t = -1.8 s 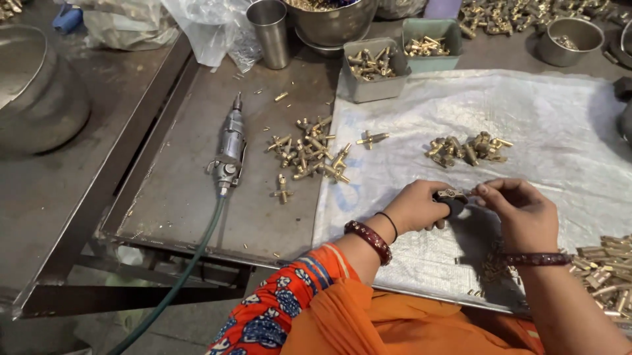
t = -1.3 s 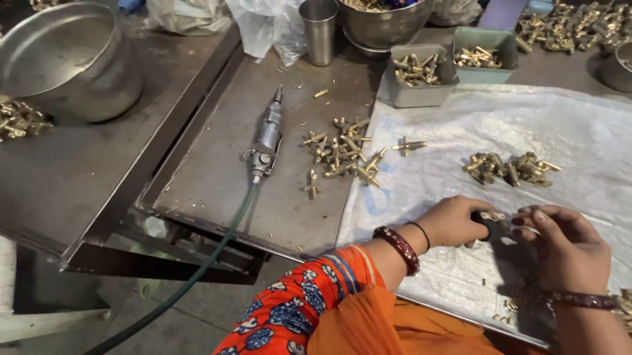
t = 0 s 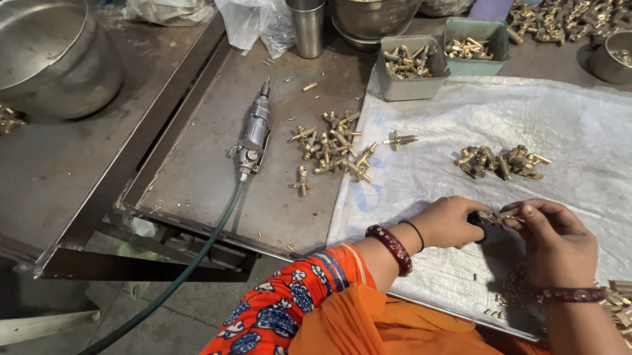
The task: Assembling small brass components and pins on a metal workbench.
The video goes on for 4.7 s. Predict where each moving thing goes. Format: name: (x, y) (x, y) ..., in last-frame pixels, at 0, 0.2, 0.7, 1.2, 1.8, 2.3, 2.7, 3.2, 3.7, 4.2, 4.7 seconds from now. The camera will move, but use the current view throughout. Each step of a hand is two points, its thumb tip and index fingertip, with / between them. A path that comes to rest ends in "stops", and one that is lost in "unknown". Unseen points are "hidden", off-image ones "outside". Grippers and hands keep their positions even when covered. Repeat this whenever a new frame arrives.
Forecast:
brass valve body: (491, 218) (490, 219) (487, 222) (492, 229) (464, 215) (466, 211) (463, 210) (463, 218) (469, 221) (471, 203) hidden
left hand: (479, 234)/(494, 216) (480, 234)/(496, 220) (480, 236)/(495, 225) (480, 245)/(500, 243) (483, 196)/(487, 217) (482, 189)/(476, 223) (476, 187)/(475, 219) (470, 196)/(475, 216) (482, 197)/(473, 225) (478, 212)/(480, 215) (472, 204)/(480, 217)
right hand: (525, 209)/(524, 203) (522, 210)/(519, 205) (513, 216)/(512, 209) (515, 223)/(514, 215) (521, 267)/(524, 257) (513, 266)/(519, 259) (503, 224)/(502, 216) (480, 219)/(487, 205) (499, 215)/(506, 204) (503, 192)/(516, 167) (510, 192)/(521, 172)

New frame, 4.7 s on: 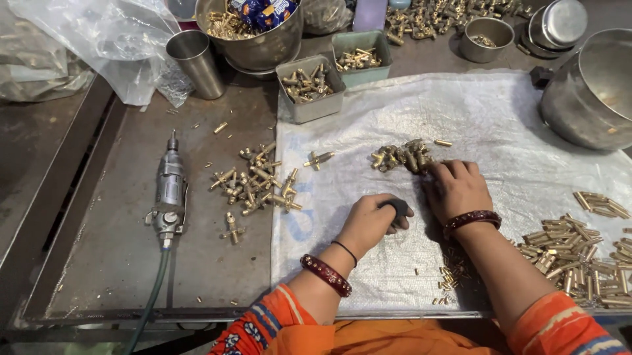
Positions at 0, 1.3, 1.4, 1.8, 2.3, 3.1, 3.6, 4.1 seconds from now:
brass valve body: (427, 175) (400, 206) (396, 202) (402, 207) (414, 220) (406, 209) (406, 216) (382, 194)
left hand: (398, 205)/(408, 215) (401, 222)/(404, 203) (397, 220)/(402, 200) (403, 223)/(406, 206) (410, 238)/(424, 226) (404, 226)/(413, 207) (407, 234)/(413, 218) (388, 206)/(391, 189)
right hand: (426, 184)/(430, 164) (452, 261)/(434, 234) (461, 257)/(445, 236) (462, 247)/(449, 229) (440, 231)/(438, 221) (438, 211)/(432, 205) (421, 221)/(419, 203) (551, 223)/(557, 211)

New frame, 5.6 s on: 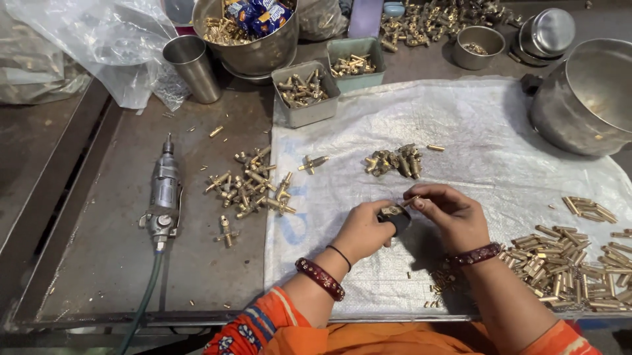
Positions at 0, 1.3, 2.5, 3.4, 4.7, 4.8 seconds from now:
brass valve body: (391, 211) (392, 229) (379, 215) (383, 222) hidden hidden
left hand: (389, 225)/(396, 206) (403, 207)/(406, 229) (380, 190)/(389, 209) (384, 200)/(395, 210) (376, 218)/(379, 198) (372, 213)/(374, 194)
right hand: (420, 204)/(416, 192) (414, 218)/(416, 202) (392, 216)/(394, 204) (394, 221)/(398, 211) (399, 173)/(410, 147) (394, 168)/(403, 141)

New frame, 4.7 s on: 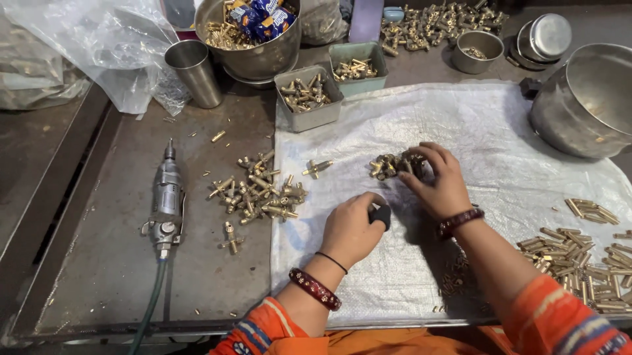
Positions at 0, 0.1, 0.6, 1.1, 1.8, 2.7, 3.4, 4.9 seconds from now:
brass valve body: hidden hidden hidden hidden (378, 211) (393, 215) (410, 257) (415, 256)
bunch of brass valve bodies: (399, 166) (399, 164) (394, 187) (413, 204) stops
left hand: (380, 222)/(382, 202) (375, 217)/(376, 198) (342, 184)/(345, 175) (352, 187)/(365, 179) (366, 223)/(370, 209) (383, 230)/(394, 212) (402, 272)/(421, 268) (404, 268)/(429, 266)
right hand: (402, 177)/(412, 151) (396, 172)/(405, 144) (391, 202)/(388, 179) (454, 219)/(452, 206) (470, 252)/(476, 241) (487, 247)/(486, 235) (460, 259)/(460, 243) (521, 233)/(529, 223)

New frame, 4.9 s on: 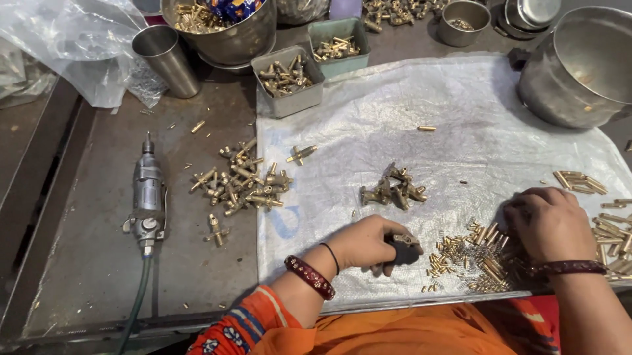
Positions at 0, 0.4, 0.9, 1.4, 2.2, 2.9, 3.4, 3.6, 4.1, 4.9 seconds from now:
brass valve body: (406, 240) (404, 235) (401, 236) (392, 235) (379, 222) (384, 225) (388, 229) (385, 221) hidden hidden
brass valve body: hidden hidden hidden hidden hidden hidden hidden hidden (426, 197) (400, 217)
left hand: (396, 252)/(421, 248) (392, 250)/(406, 229) (392, 251)/(411, 238) (406, 220)/(410, 235) (380, 204)/(393, 222) (384, 206)/(395, 221) (391, 207)/(401, 226) (381, 212)/(390, 215) (270, 165)/(255, 149) (387, 236)/(403, 223)
right hand: (511, 210)/(519, 200) (441, 224)/(437, 212) (422, 231)/(411, 223) (453, 224)/(449, 208) (414, 226)/(413, 214) (400, 228)/(402, 215) (400, 230)/(405, 220) (407, 223)/(412, 212) (420, 208)/(422, 186) (452, 237)/(460, 226)

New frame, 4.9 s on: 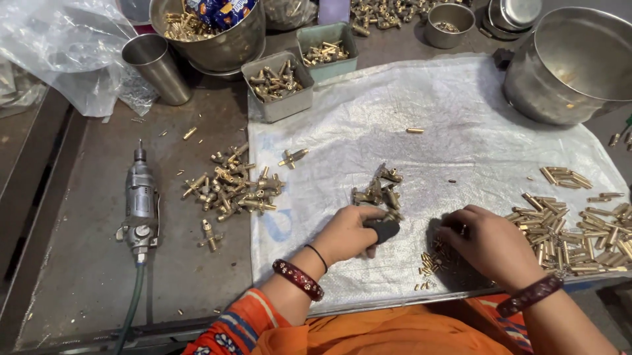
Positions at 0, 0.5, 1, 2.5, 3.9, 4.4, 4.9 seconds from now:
brass valve body: (389, 216) (397, 225) (387, 227) (393, 233) (372, 226) (374, 227) (376, 235)
left hand: (376, 235)/(392, 223) (377, 242)/(394, 219) (391, 240)/(394, 225) (388, 251)/(401, 238) (376, 205)/(384, 230) (369, 206)/(382, 227) (377, 215)/(385, 234)
right hand: (439, 234)/(448, 223) (414, 224)/(413, 211) (416, 223)/(415, 210) (409, 218)/(401, 213) (431, 248)/(428, 236) (390, 229)/(391, 216) (388, 236)/(387, 226)

